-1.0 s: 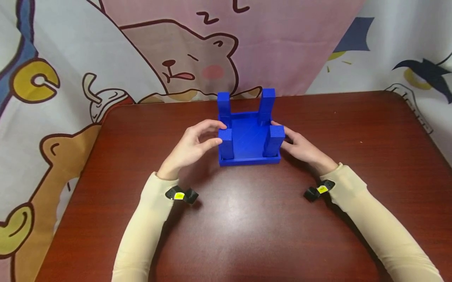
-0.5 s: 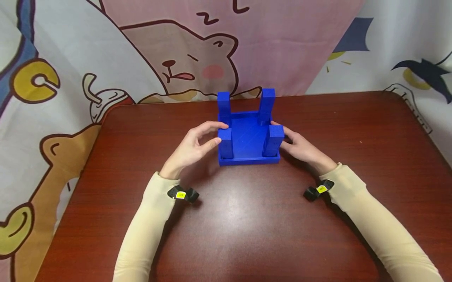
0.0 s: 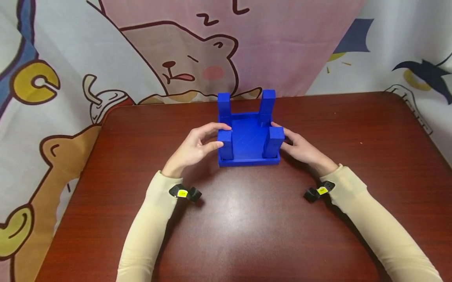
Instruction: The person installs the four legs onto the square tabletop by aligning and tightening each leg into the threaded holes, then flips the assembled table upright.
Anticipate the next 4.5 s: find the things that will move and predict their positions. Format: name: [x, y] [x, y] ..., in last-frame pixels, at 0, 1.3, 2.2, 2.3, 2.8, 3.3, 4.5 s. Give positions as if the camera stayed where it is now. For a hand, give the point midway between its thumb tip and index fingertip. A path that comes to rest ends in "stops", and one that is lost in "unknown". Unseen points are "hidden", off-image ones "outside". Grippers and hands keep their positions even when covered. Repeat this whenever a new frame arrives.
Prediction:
small blue four-legged square table: [248, 137] [248, 133] [249, 123] [249, 122] [249, 115] [249, 111] hidden
left hand: [232, 136] [224, 111] [213, 103] [213, 114] [224, 127] [218, 114] unknown
right hand: [279, 132] [284, 141] [285, 125] [285, 124] [287, 114] [291, 100] unknown

